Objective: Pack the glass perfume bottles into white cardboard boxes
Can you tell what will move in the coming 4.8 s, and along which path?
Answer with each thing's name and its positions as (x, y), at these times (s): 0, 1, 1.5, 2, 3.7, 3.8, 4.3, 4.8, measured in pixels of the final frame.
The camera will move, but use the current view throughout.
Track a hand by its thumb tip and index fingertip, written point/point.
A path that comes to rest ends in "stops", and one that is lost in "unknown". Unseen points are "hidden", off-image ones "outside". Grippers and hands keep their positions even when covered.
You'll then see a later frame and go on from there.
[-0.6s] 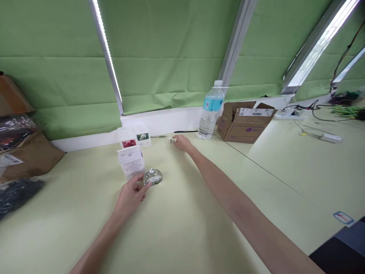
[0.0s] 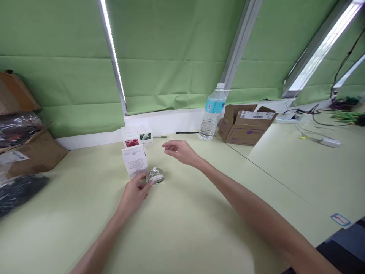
clear perfume cap: (171, 141) (171, 141) (171, 141) hidden (152, 166) stops
small metallic spray nozzle: (165, 148) (152, 168) (154, 169) (155, 169) hidden hidden hidden hidden
left hand: (153, 182)/(151, 178) (153, 182)/(152, 178) (152, 182)/(151, 178) (153, 182)/(151, 178) (153, 183)/(152, 179) (152, 183)/(152, 179) (152, 182)/(149, 174) (133, 164)/(132, 155)
right hand: (167, 151)/(164, 149) (155, 170)/(154, 176) unknown

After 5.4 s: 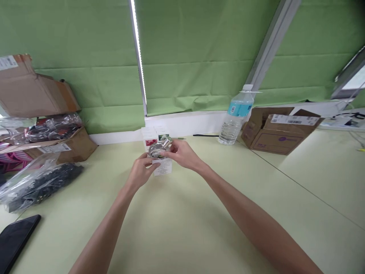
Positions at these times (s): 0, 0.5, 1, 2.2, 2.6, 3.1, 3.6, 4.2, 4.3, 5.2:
clear perfume cap: (168, 142) (162, 147) (164, 150) hidden hidden hidden hidden hidden hidden hidden
left hand: (159, 163)/(162, 161) (159, 163)/(155, 157) (159, 163)/(156, 157) (158, 159)/(159, 157) (156, 156)/(155, 150) (154, 157)/(157, 153) (157, 160)/(159, 156) (157, 162)/(160, 156) (157, 162)/(160, 156) (158, 161)/(157, 157)
right hand: (161, 153)/(165, 151) (164, 156)/(164, 154) (163, 154)/(163, 154) (171, 156)/(166, 158) (171, 155)/(163, 149) (170, 154)/(164, 152) (169, 158)/(164, 155) (171, 160)/(166, 155) (171, 161)/(165, 156) (160, 173)/(165, 164)

